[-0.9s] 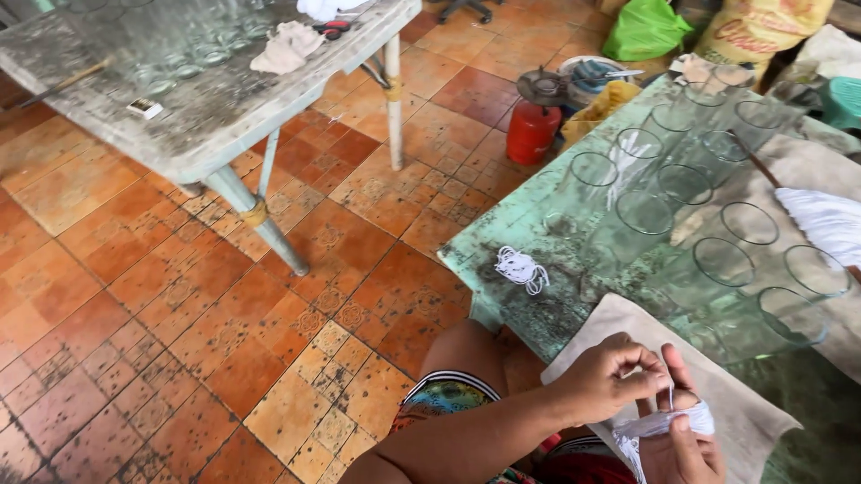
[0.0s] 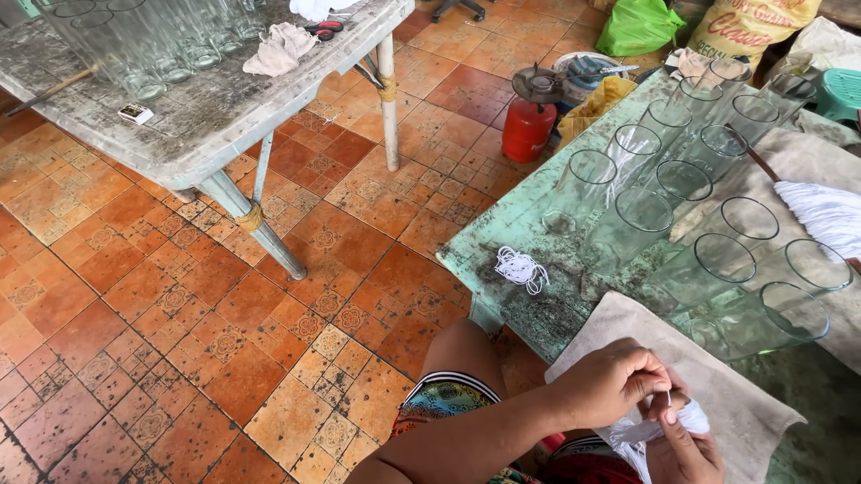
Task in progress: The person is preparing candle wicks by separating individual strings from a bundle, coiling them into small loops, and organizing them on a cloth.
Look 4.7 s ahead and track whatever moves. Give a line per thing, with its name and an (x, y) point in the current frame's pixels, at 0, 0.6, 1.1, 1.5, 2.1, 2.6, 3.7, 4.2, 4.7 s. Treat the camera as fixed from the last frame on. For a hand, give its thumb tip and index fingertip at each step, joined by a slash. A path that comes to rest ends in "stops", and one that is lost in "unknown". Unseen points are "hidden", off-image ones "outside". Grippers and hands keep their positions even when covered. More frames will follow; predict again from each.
bundle of white wick strings: (655, 428) (672, 431) (657, 428) (660, 433) (728, 444) outside (644, 383) (718, 476) outside
small tangle of white string: (521, 270) (521, 270) (521, 270) (521, 270) (521, 270) (521, 270) (570, 324) (543, 278) (534, 265)
single white string: hidden hidden hidden hidden hidden hidden hidden (666, 372) (694, 409)
left hand: (660, 382)/(661, 381) (671, 404)/(674, 407) (669, 386)/(666, 389) (670, 403)/(674, 404) (688, 450)/(692, 457) (566, 318)/(574, 315) (610, 310)/(603, 310) (525, 269)/(540, 265) (631, 342)/(635, 338)
right hand: (669, 413)/(658, 418) (716, 411)/(692, 428) (671, 413)/(658, 418) (661, 432)/(651, 453) (782, 430)/(780, 381) outside (619, 329)/(618, 330) (804, 453)/(792, 453) (803, 483)/(793, 481)

